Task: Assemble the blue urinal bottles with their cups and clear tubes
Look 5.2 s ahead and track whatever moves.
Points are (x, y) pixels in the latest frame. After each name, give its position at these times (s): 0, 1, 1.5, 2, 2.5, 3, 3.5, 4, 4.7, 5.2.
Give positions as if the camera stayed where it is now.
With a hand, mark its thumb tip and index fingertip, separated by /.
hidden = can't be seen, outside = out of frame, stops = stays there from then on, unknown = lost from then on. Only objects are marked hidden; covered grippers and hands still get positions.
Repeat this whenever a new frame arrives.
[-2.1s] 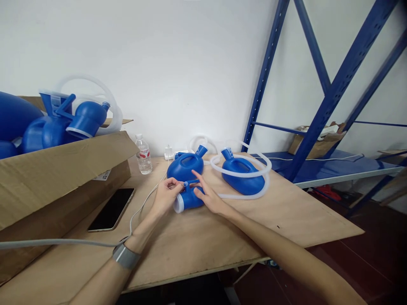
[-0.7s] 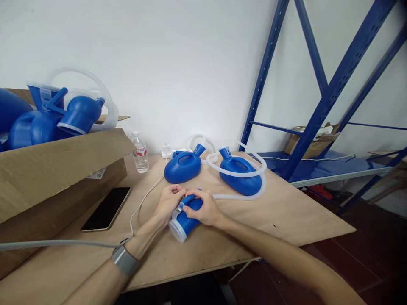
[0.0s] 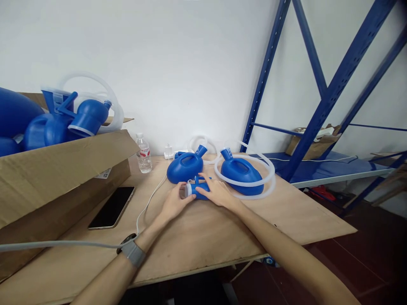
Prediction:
blue urinal cup with handle: (200, 188) (224, 159) (228, 163) stops
blue urinal bottle: (242, 175) (258, 166) stops
clear corrugated tube: (256, 183) (273, 181) stops
blue urinal bottle: (186, 167) (186, 167) (183, 171) (187, 191) (187, 191) (186, 193) (187, 193) stops
clear corrugated tube: (203, 142) (203, 142) (203, 142) (203, 142) (202, 144) (205, 144) (195, 147) (199, 153) stops
left hand: (195, 194)/(189, 184) (192, 195)/(191, 196) (175, 179)/(171, 172) (184, 184)/(182, 178) (179, 183)/(180, 178) (179, 184)/(180, 181) (178, 184)/(179, 180) (177, 185)/(179, 182) (179, 187)/(182, 182) (180, 184)/(181, 180)
right hand: (197, 189)/(198, 172) (220, 166)/(225, 154) (183, 168)/(185, 157) (202, 169)/(197, 161) (195, 165)/(197, 168) (217, 134)/(213, 144) (209, 160)/(207, 162) (227, 148)/(226, 158) (213, 160)/(222, 172) (221, 156)/(219, 163)

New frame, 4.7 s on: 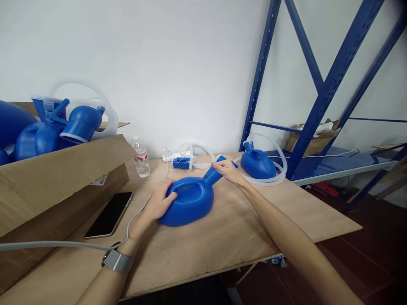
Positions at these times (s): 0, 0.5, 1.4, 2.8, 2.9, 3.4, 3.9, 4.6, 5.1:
blue urinal bottle: (188, 200) (187, 197) (139, 187) (151, 186) stops
blue urinal cup with handle: (182, 163) (182, 163) (182, 163) (197, 191) (197, 192) (197, 188) (198, 194) (195, 189) (180, 182)
clear corrugated tube: (197, 153) (196, 154) (188, 153) (198, 166) (198, 166) (198, 166) (198, 166) (198, 166) (197, 170)
left hand: (177, 190)/(180, 185) (177, 187)/(179, 183) (163, 182)/(165, 175) (191, 192)/(191, 200) (182, 183)/(185, 190) (192, 198)/(193, 199) (193, 198)/(188, 206) (194, 198)/(188, 181) (173, 181)/(167, 178)
right hand: (210, 161)/(220, 173) (218, 156)/(217, 163) (197, 169)/(196, 159) (193, 192)/(191, 187) (196, 187)/(194, 185) (196, 185)/(194, 182) (198, 186)/(194, 187) (192, 189)/(191, 178) (207, 179)/(204, 164)

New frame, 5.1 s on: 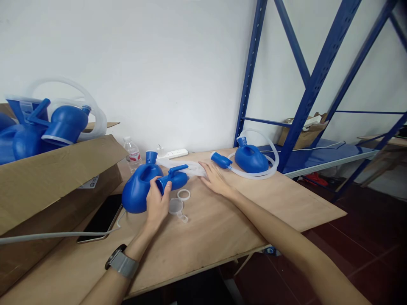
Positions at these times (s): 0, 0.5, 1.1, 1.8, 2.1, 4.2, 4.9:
blue urinal cup with handle: (173, 180) (173, 182) (179, 184) (177, 183) (180, 184) (183, 184) (193, 187)
clear corrugated tube: (189, 168) (186, 170) (189, 166) (185, 167) (186, 165) (202, 162) (197, 169)
left hand: (167, 180)/(161, 177) (165, 181)/(161, 179) (170, 184)/(165, 179) (167, 183)/(165, 180) (173, 185)/(167, 180) (171, 178)/(172, 188) (184, 194)/(181, 182)
right hand: (201, 176)/(198, 162) (188, 186)/(187, 177) (192, 176)/(189, 179) (191, 176)/(188, 176) (192, 174)/(189, 178) (198, 184)/(191, 176) (197, 186)/(192, 185)

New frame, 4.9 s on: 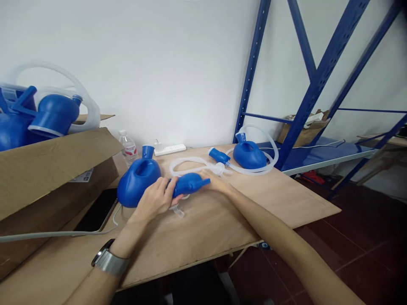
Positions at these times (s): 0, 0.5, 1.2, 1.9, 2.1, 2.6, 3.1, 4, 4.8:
blue urinal cup with handle: (188, 184) (175, 176) (178, 189) (162, 176) (165, 177) (170, 180) (162, 177) (171, 186) (171, 184)
clear corrugated tube: (194, 165) (200, 159) (194, 160) (191, 165) stops
white plastic ring: (184, 195) (184, 195) (184, 195) (184, 195) (184, 195) (189, 173) (187, 172) (172, 180) (173, 178)
left hand: (179, 191)/(178, 178) (174, 177)/(167, 169) (180, 179)/(174, 193) (165, 181)/(160, 169) (165, 183)/(164, 173) (170, 187)/(166, 174) (166, 182)/(155, 165) (177, 188)/(171, 170) (176, 186)/(176, 174)
right hand: (194, 182)/(189, 181) (195, 177)/(188, 169) (188, 176)/(186, 172) (186, 188)/(184, 170) (189, 184)/(185, 170) (191, 172)/(189, 174) (188, 175)/(187, 177) (177, 197)/(171, 177) (173, 203)/(180, 165)

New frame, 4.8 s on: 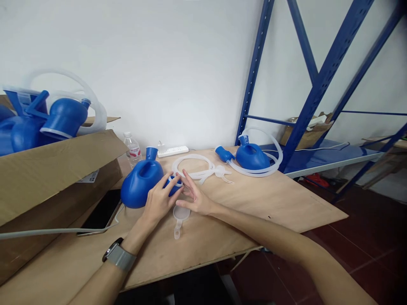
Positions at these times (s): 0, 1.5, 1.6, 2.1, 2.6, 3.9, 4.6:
blue urinal cup with handle: (174, 185) (171, 185) (165, 181) (168, 185) (172, 191) (174, 186) (171, 186)
white plastic ring: (177, 179) (175, 177) (168, 172) (174, 178) (179, 183) hidden hidden
clear plastic lid with tab: (181, 213) (181, 213) (181, 213) (186, 180) (190, 173) (186, 180) (186, 184)
left hand: (180, 187)/(180, 176) (177, 188)/(177, 175) (172, 184)/(171, 170) (173, 187)/(175, 173) (175, 193)/(177, 174) (175, 192)/(189, 178) (176, 189)/(184, 172)

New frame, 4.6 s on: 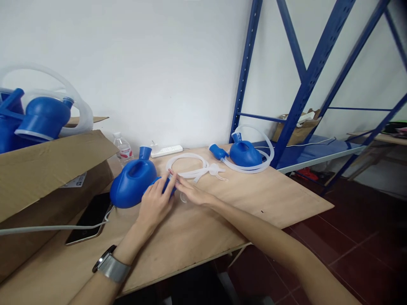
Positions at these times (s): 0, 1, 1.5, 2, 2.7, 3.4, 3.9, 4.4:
blue urinal cup with handle: (164, 186) (177, 193) (170, 188) (173, 192) (167, 207) (167, 205) stops
left hand: (169, 189)/(177, 172) (177, 198)/(199, 196) (172, 193)/(193, 185) (182, 198)/(194, 187) (164, 178)/(168, 186) (163, 181)/(165, 189) (167, 182)/(167, 187) (168, 184)/(168, 188)

